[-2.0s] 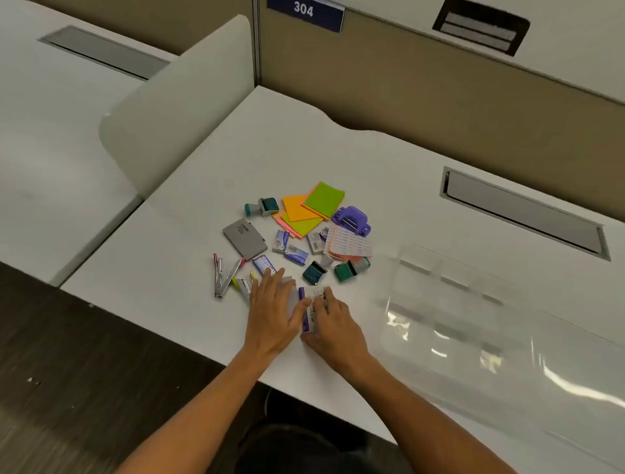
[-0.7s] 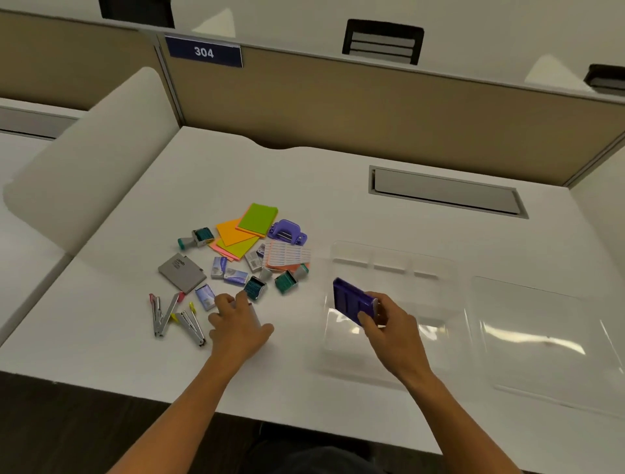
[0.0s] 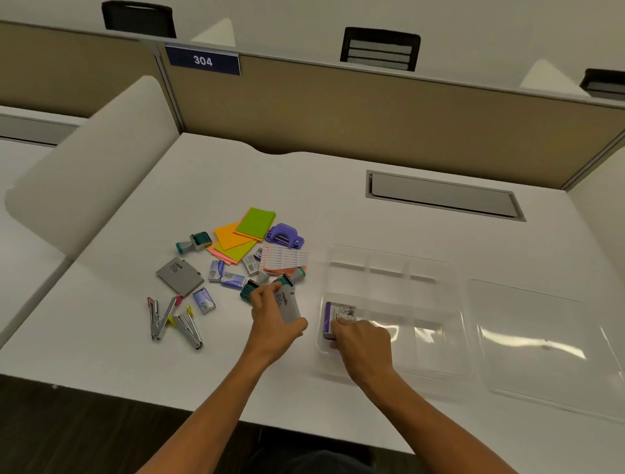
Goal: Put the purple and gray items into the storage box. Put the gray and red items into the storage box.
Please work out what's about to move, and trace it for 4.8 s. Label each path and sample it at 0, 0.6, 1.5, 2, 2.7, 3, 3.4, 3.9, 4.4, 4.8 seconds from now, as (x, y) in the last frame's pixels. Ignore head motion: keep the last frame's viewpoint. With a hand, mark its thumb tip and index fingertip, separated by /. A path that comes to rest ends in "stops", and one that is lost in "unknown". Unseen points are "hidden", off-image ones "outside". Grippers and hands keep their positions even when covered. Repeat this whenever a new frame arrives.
purple ink pad box: (339, 319) (346, 336) (346, 336) (346, 336) hidden hidden hidden hidden hidden hidden
gray ink pad case: (287, 303) (320, 311) (343, 293) (343, 313) (336, 320) stops
left hand: (306, 323)/(280, 286) (314, 308)/(318, 278) (340, 309)/(324, 299) (330, 318)/(322, 324) (320, 326)/(316, 320) (319, 326)/(315, 320) (298, 318)/(294, 311) (201, 300)/(199, 296) (181, 308)/(152, 289) (180, 310)/(160, 295)
right hand: (333, 341)/(339, 326) (337, 316)/(334, 308) (343, 304)/(362, 279) (339, 339)/(353, 293) (337, 341)/(342, 310) (336, 338)/(340, 308) (299, 306)/(302, 291) (240, 311)/(244, 289) (190, 286)/(193, 265) (165, 288)/(182, 267)

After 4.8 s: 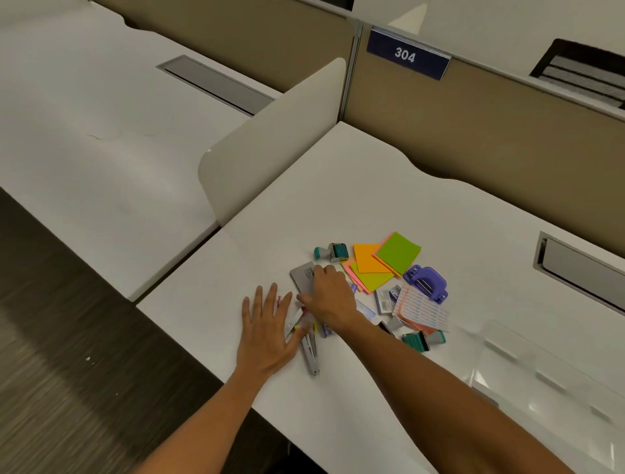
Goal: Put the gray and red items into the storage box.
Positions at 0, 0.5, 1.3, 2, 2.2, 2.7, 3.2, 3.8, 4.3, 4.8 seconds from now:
gray ink pad case: (306, 280) (314, 277) (421, 313) (536, 379) (551, 394) (551, 387) (561, 392) (523, 402) (472, 419) (473, 426)
red-tipped metal stapler: (291, 313) (293, 318) (293, 337) (398, 368) (428, 363) (483, 420) (485, 374) (454, 391) (459, 391) (484, 399)
left hand: (305, 324)/(287, 295) (297, 318)/(284, 303) (265, 311)/(272, 305) (392, 338)/(390, 332) (400, 349)/(403, 340) (446, 335)/(449, 322) (437, 338)/(438, 322) (473, 363)/(452, 351) (475, 364)/(456, 348) (501, 379)/(480, 355)
right hand: (297, 294)/(315, 275) (306, 293)/(326, 270) (412, 329)/(431, 298) (541, 391)/(543, 360) (553, 404)/(557, 376) (558, 400)/(561, 370) (562, 401)/(553, 374) (527, 404)/(535, 388) (485, 440)/(494, 410) (500, 425)/(507, 403)

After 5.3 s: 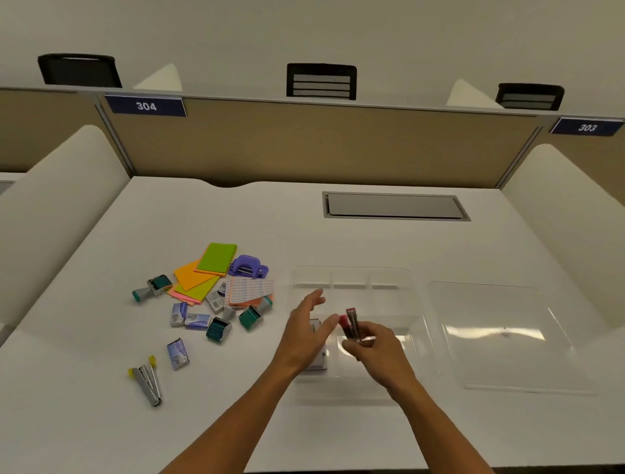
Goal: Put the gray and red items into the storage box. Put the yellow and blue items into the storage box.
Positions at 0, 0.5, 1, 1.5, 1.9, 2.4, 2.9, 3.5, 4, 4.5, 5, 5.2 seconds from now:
red-tipped metal stapler: (351, 326) (350, 339) (347, 342) stops
yellow-tipped metal stapler: (147, 382) (147, 382) (147, 382) (147, 382) (143, 373) (187, 346) (287, 318) (347, 341) stops
small blue staple box: (178, 353) (178, 353) (178, 353) (178, 353) (178, 353) (178, 353) (178, 353) (195, 347) (184, 343) (174, 345) (167, 342) (173, 332)
left hand: (336, 314)/(320, 289) (307, 358)/(292, 307) (297, 338)/(286, 308) (183, 376)/(156, 358) (163, 376)/(125, 366) (189, 354)/(170, 321) (198, 361)/(188, 332) (198, 361)/(188, 337) (191, 351)/(177, 329) (184, 352)/(167, 330) (177, 352)/(161, 328) (184, 344)/(168, 318)
right hand: (342, 340)/(348, 329) (358, 356)/(360, 344) (333, 328)/(348, 321) (233, 345)/(238, 327) (182, 373)/(186, 355) (175, 349)/(173, 344) (277, 322)/(281, 315) (342, 353)/(356, 345) (288, 318)/(294, 302) (193, 328)/(199, 311) (189, 330)/(195, 312) (192, 321)/(197, 295)

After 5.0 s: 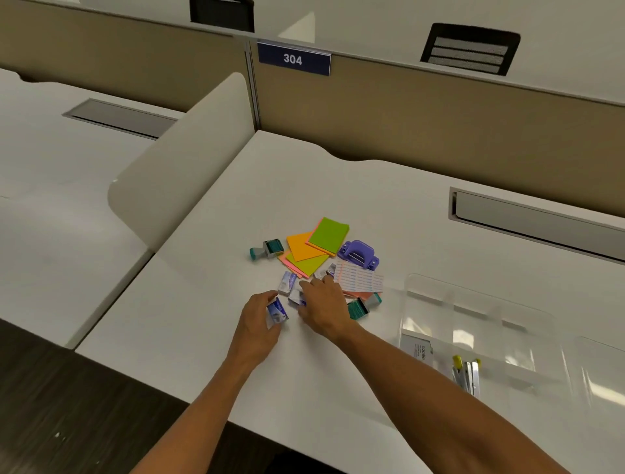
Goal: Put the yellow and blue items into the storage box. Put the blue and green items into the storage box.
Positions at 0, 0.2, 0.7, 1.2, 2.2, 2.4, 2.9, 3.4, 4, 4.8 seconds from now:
small blue staple box: (277, 311) (287, 304) (377, 307) (508, 387) (520, 393) (517, 394) stops
small blue staple box: (298, 295) (309, 291) (414, 309) (540, 397) (525, 390) (524, 391) (525, 396) stops
left hand: (284, 322)/(273, 294) (294, 319)/(283, 288) (382, 322)/(364, 275) (510, 401)/(507, 368) (529, 404)/(523, 373) (527, 404)/(519, 372) (486, 366)/(479, 347) (358, 327)/(351, 303) (286, 304)/(284, 268) (309, 290)/(297, 269)
right hand: (296, 303)/(302, 286) (304, 298)/(310, 272) (411, 313)/(419, 292) (528, 397)/(548, 381) (519, 402)/(516, 393) (512, 409)/(514, 394) (493, 372)/(496, 355) (387, 339)/(389, 312) (319, 297)/(317, 266) (311, 289)/(317, 271)

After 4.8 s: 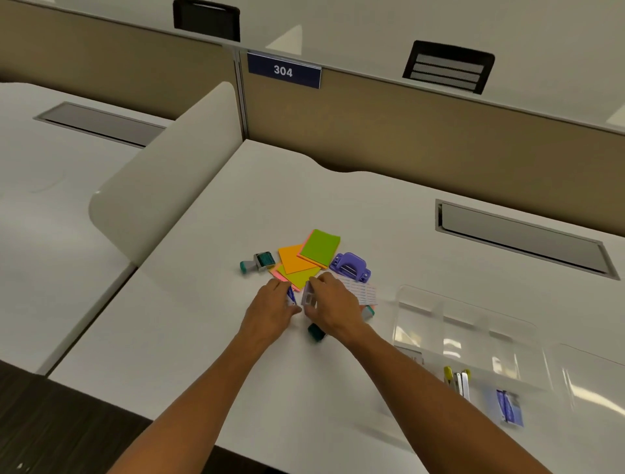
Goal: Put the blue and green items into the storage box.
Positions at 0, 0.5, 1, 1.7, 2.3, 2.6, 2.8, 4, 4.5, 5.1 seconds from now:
small blue staple box: (291, 296) (362, 294) (462, 347) (518, 410) hidden hidden hidden hidden hidden hidden
small blue staple box: (309, 294) (392, 315) (517, 363) (519, 409) hidden hidden hidden hidden hidden hidden
small blue staple box: (325, 286) (325, 286) (325, 286) (325, 286) (325, 286) (325, 286) (325, 286) (331, 296) (350, 277) (389, 311)
salmon sticky note pad with printed back: (358, 292) (358, 292) (358, 292) (358, 292) (358, 292) (358, 292) (358, 292) (345, 303) (354, 301) (368, 309)
left hand: (302, 305)/(289, 283) (376, 301)/(361, 279) (479, 363)/(464, 330) (527, 428)/(518, 384) (462, 360)/(455, 340) (384, 327)/(372, 304) (342, 321)/(330, 296) (337, 303)/(330, 291) (350, 282)/(346, 269) (386, 315)/(382, 297)
right hand: (304, 304)/(310, 285) (384, 326)/(396, 295) (512, 380)/(525, 348) (512, 418)/(515, 390) (499, 370)/(495, 347) (415, 336)/(409, 312) (372, 324)/(366, 299) (348, 321)/(351, 311) (360, 290)/(356, 265) (383, 323)/(392, 301)

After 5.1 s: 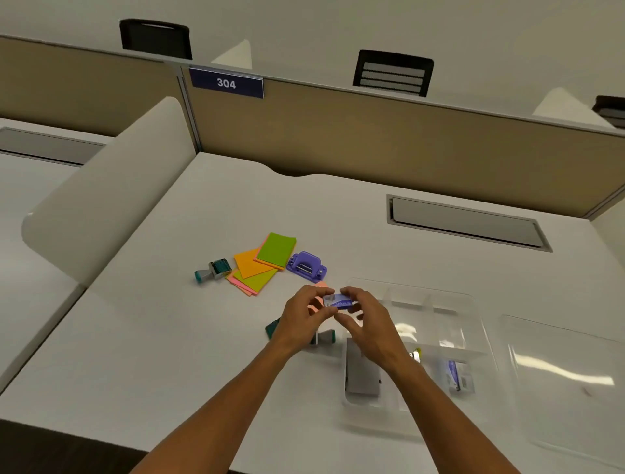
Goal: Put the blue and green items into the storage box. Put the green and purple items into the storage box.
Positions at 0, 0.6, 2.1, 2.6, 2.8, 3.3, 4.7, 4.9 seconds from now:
small blue staple box: (338, 301) (451, 351) (459, 375) stops
teal and gray stamp: (272, 329) (272, 329) (272, 329) (286, 327) (287, 329) (313, 308) (361, 318) (358, 318)
green and gray stamp: (323, 337) (323, 337) (323, 337) (300, 342) (299, 342) (335, 320) (396, 303) (386, 304)
left hand: (335, 305)/(331, 289) (389, 354)/(374, 320) (303, 334)/(285, 308) (289, 335)/(277, 314) (290, 335)/(277, 316) (322, 312)/(308, 294) (362, 312)/(372, 290) (355, 314)/(351, 279)
right hand: (334, 313)/(342, 291) (446, 362)/(454, 346) (321, 338)/(320, 306) (313, 350)/(309, 336) (315, 354)/(311, 338) (338, 330)/(338, 309) (385, 307)/(404, 290) (374, 310)/(388, 293)

